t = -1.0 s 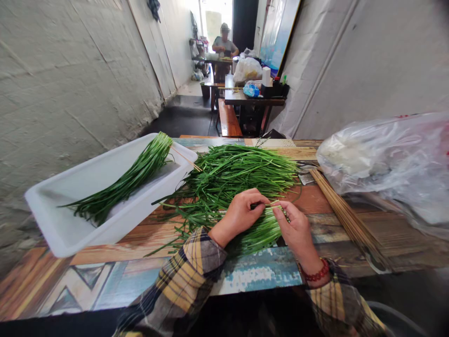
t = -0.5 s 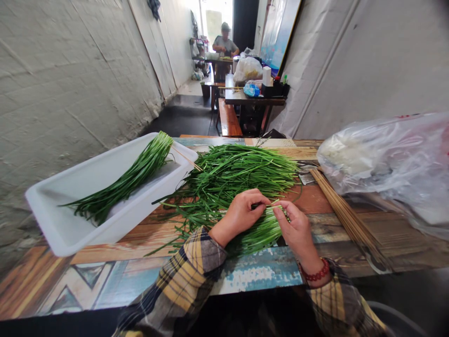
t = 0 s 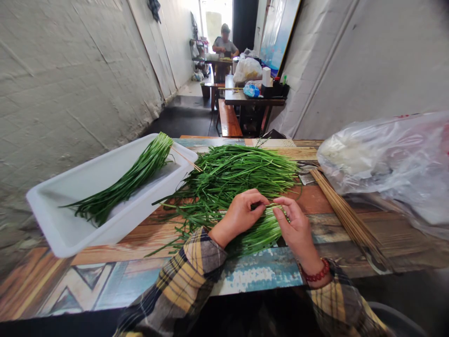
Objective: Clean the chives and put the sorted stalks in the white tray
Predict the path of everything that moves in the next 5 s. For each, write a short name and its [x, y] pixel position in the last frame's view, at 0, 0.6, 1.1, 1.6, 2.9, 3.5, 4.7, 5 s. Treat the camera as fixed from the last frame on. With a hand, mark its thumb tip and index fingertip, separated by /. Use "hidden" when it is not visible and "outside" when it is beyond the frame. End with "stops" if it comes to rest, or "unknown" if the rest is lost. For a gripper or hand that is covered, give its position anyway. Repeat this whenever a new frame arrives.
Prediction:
single chive stalk: hidden hidden hidden [252, 192] [265, 200] [267, 201] stops
left hand: [264, 206]/[270, 209] [260, 198]/[268, 200] [242, 181]/[245, 179] [245, 192]/[250, 195] [262, 200]/[264, 201] [259, 205]/[267, 204] [264, 205]/[271, 208] [265, 205]/[271, 208]
right hand: [276, 210]/[275, 202] [294, 205]/[276, 202] [277, 208]/[273, 206] stops

